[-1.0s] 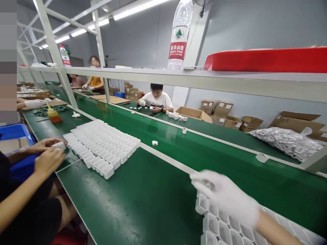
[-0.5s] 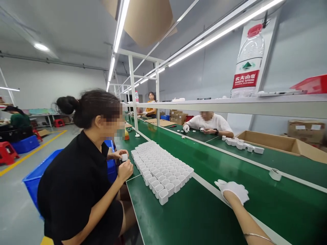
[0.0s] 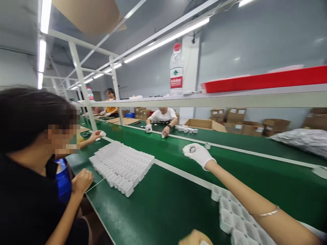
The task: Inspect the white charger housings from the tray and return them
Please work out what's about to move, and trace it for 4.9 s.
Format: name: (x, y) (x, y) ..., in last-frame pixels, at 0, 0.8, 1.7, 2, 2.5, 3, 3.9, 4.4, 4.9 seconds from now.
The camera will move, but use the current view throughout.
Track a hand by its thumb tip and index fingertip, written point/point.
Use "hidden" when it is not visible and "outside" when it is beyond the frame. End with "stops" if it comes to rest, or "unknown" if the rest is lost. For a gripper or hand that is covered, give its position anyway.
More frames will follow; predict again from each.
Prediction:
white charger housing: (204, 243) (209, 219) (216, 226) (217, 227) (217, 229) (220, 243) outside stops
white plug insert with circuit board: (192, 149) (224, 231) (225, 237) (227, 240) (224, 238) outside stops
left hand: (94, 169)/(103, 184) (207, 208)/(215, 201) (217, 216)/(220, 202) (219, 217)/(219, 202) (218, 222)/(223, 207) (230, 243)/(236, 222) outside/(238, 224) outside/(242, 222) outside/(240, 215)
right hand: (186, 155)/(187, 153) (231, 236)/(219, 219) outside outside outside unknown

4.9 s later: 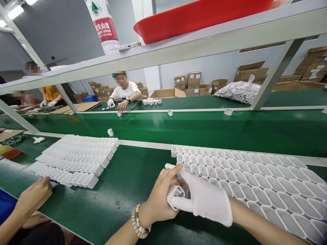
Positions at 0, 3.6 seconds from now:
white charger housing: (174, 196) (177, 211)
white plug insert with circuit board: (178, 194) (180, 211)
left hand: (182, 200)/(183, 167) (193, 243)/(189, 225)

